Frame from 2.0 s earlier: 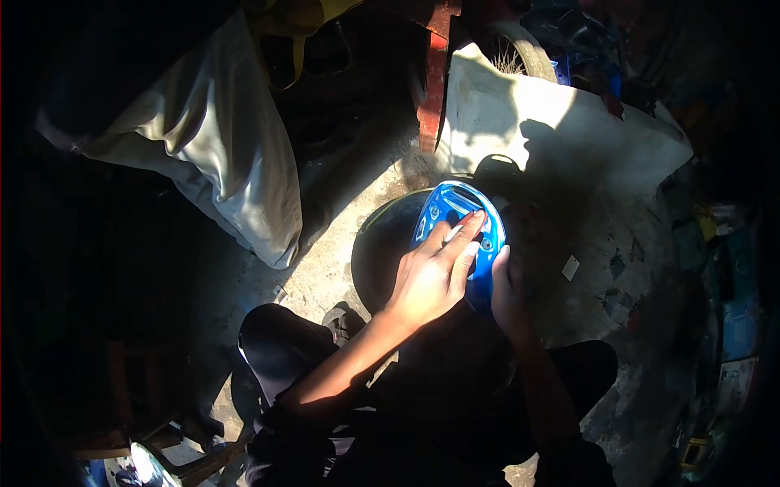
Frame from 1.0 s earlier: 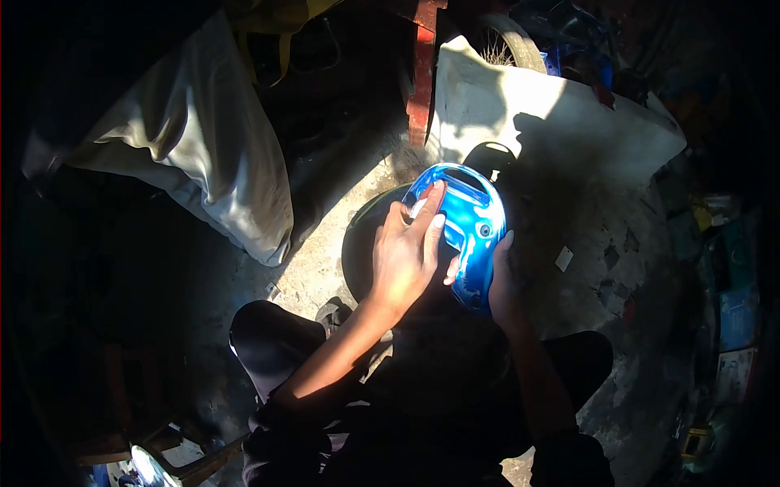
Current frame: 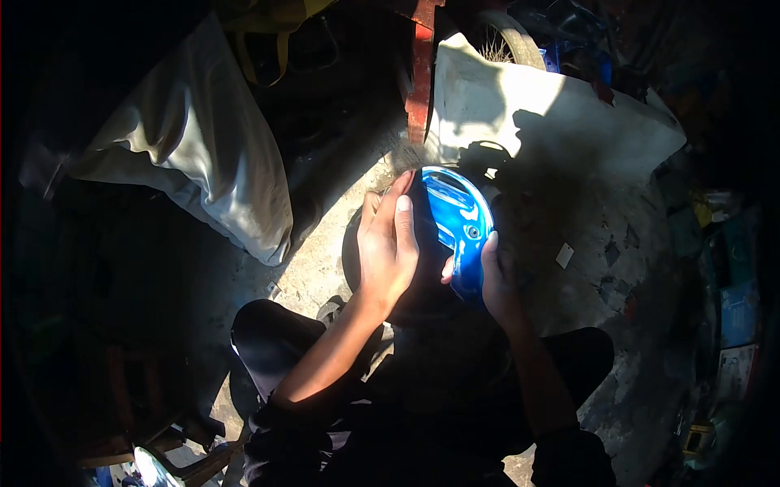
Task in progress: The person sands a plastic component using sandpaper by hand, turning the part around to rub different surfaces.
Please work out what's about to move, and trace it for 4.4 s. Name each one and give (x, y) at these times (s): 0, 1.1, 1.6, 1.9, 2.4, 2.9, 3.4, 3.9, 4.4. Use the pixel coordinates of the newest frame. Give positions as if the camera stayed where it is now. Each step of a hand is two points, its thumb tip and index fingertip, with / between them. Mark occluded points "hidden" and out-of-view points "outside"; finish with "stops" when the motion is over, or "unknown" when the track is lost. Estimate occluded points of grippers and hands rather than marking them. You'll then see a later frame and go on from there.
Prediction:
blue plastic component: (455, 222) (446, 231) (448, 231) (446, 236) (460, 232) (455, 230) (458, 236) (446, 235) (449, 234)
folded reddish sandpaper: (407, 183) (414, 177) (420, 179) (423, 182) (452, 202) (431, 194) (455, 202) (432, 190) (435, 187)
left hand: (410, 200)/(407, 176) (417, 199)/(413, 167) (423, 200)/(420, 170) (423, 200)/(422, 174) (445, 224)/(451, 188) (435, 217)/(438, 181) (450, 226)/(455, 189) (431, 216)/(430, 182) (431, 207)/(431, 178)
right hand: (494, 229)/(451, 262) (470, 244)/(448, 270) (474, 246)/(447, 265) (466, 251)/(447, 265) (475, 246)/(455, 268) (476, 247)/(458, 273) (466, 252)/(452, 268) (457, 256)/(446, 277) (469, 250)/(449, 278)

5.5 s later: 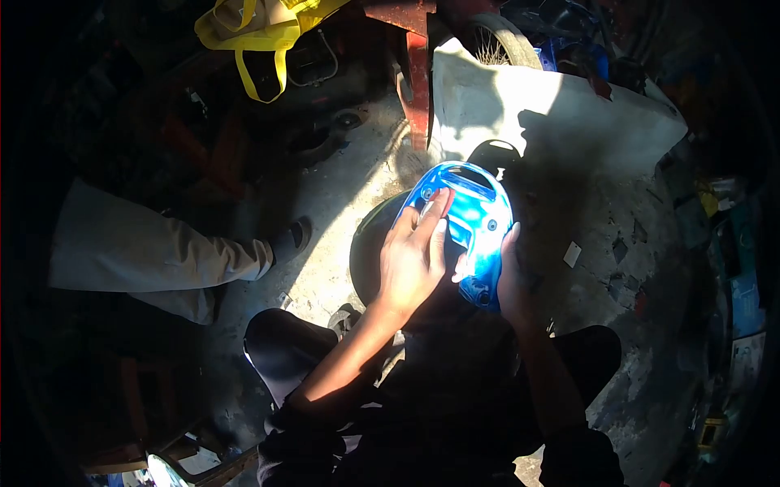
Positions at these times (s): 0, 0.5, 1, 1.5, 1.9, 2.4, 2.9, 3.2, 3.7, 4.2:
blue plastic component: (468, 215) (468, 214) (468, 212) (473, 211) (473, 211) (463, 217) (446, 251) (436, 260) stops
folded reddish sandpaper: (440, 201) (427, 203) (420, 203) (421, 212) (419, 205) (400, 205) hidden hidden hidden hidden
left hand: (441, 224)/(445, 192) (425, 221)/(424, 195) (424, 224)/(422, 196) (435, 231)/(429, 204) (436, 223)/(430, 195) (419, 213)/(413, 190) (412, 239)/(401, 231) (409, 266)/(403, 266) (415, 281)/(406, 275) (423, 260)/(417, 257)
right hand: (514, 227)/(468, 238) (522, 224)/(465, 238) (522, 227)/(466, 236) (529, 227)/(474, 235) (529, 226)/(470, 235) (517, 224)/(461, 239) (450, 243)/(434, 260) (440, 249)/(427, 265) (426, 267)/(446, 265) (431, 253)/(436, 257)

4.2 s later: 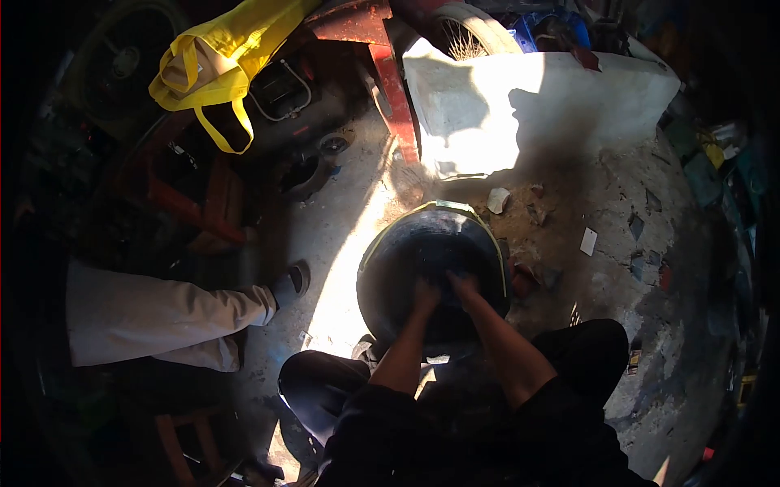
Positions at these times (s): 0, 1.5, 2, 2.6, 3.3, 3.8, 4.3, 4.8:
blue plastic component: (446, 278) (459, 256) (449, 252) (455, 257) (450, 253) (449, 253) (468, 246) (460, 252)
folded reddish sandpaper: hidden (433, 228) (420, 229) (435, 239) (411, 226) (411, 228) (437, 237) (426, 241)
left hand: (435, 279)/(429, 277) (436, 241)/(432, 222) (424, 256)/(422, 225) (436, 267)/(436, 237) (423, 238)/(419, 235) (421, 240)/(419, 238) (443, 254)/(442, 249) (437, 254)/(436, 249)
right hand: (442, 272)/(448, 274) (461, 278)/(453, 275) (456, 282)/(451, 281) (454, 286)/(450, 287) (457, 287)/(452, 289) (456, 290)/(453, 292) (465, 284)/(463, 285) (457, 287)/(457, 290)

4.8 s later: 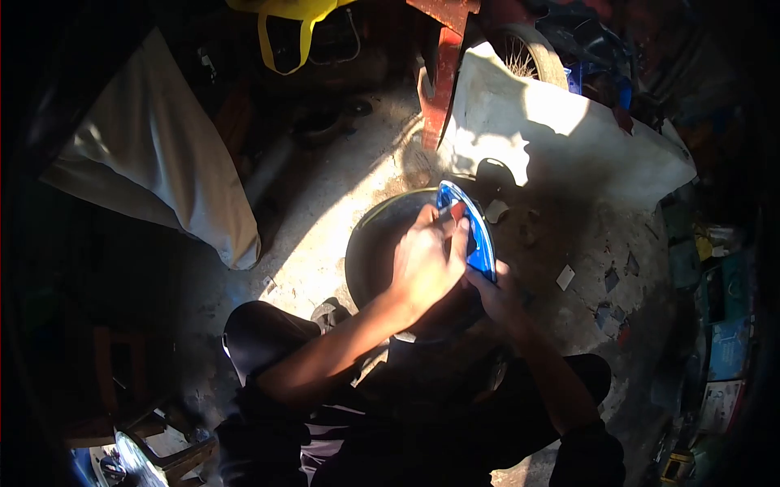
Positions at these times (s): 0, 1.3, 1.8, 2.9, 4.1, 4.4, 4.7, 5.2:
blue plastic component: (477, 235) (471, 236) (474, 240) (466, 245) (464, 250) (463, 253) (466, 251) (478, 249)
folded reddish sandpaper: (456, 212) (451, 209) (457, 220) (447, 216) (438, 215) (438, 218) (441, 216) (460, 229)
left hand: (465, 226)/(460, 224) (462, 219)/(456, 222) (465, 231)/(457, 239) (458, 217)/(453, 234) (452, 214)/(445, 229) (456, 218)/(444, 221) (457, 219)/(447, 231) (474, 239)/(463, 241)
right hand: (463, 266)/(462, 269) (458, 269)/(457, 272) (458, 270)/(457, 272) (450, 272)/(449, 275) (451, 275)/(451, 278) (452, 278)/(452, 278) (452, 276)/(452, 277) (462, 269)/(461, 274)

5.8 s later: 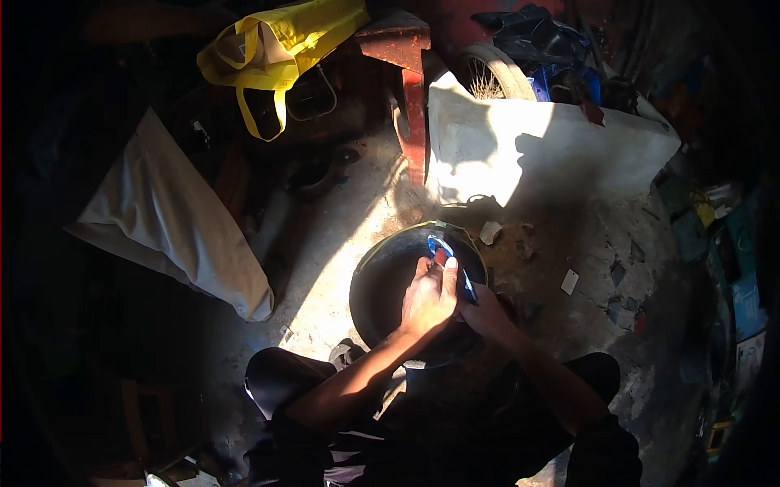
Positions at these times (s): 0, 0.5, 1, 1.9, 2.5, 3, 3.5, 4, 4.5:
blue plastic component: (462, 273) (457, 278) (456, 287) (448, 256) (452, 284) (452, 283) (450, 275) (453, 266) (454, 268)
folded reddish sandpaper: (439, 257) (431, 255) (425, 255) (439, 262) (419, 257) (416, 254) (413, 250) (425, 238) (426, 241)
left hand: (449, 261)/(444, 276) (444, 254)/(441, 270) (440, 249)/(436, 260) (450, 264)/(449, 275) (430, 245)/(432, 268) (426, 242)/(427, 262) (428, 239)/(431, 259) (425, 244)/(430, 256) (432, 250)/(431, 243)

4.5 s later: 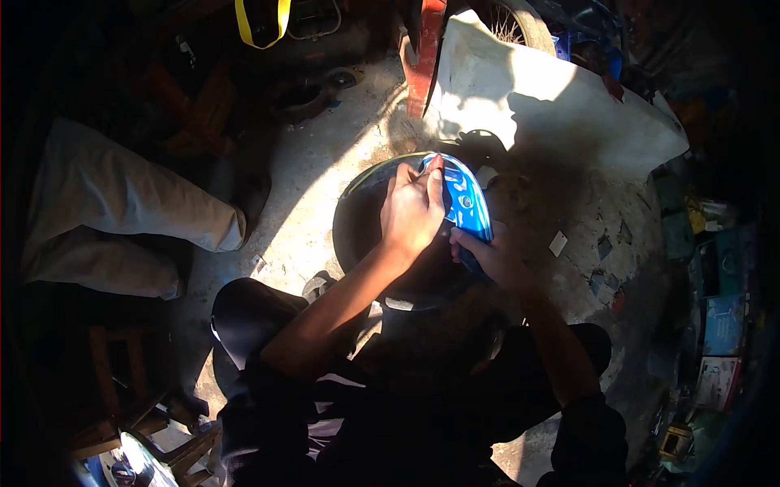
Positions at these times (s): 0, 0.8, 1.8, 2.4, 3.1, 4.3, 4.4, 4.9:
folded reddish sandpaper: (434, 166) (454, 179) (452, 175) (431, 159) (454, 170) (436, 154) (443, 156) (449, 157)
left hand: (441, 176)/(438, 170) (455, 194)/(451, 188) (452, 190)/(450, 185) (436, 173)/(430, 179) (450, 185)/(450, 169) (444, 171)/(437, 162) (451, 175)/(445, 161) (451, 176)/(454, 155)
right hand: (456, 234)/(454, 236) (456, 236)/(456, 239) (458, 235)/(458, 239) (455, 231)/(455, 235) (462, 228)/(459, 236) (493, 196)/(456, 223) stops

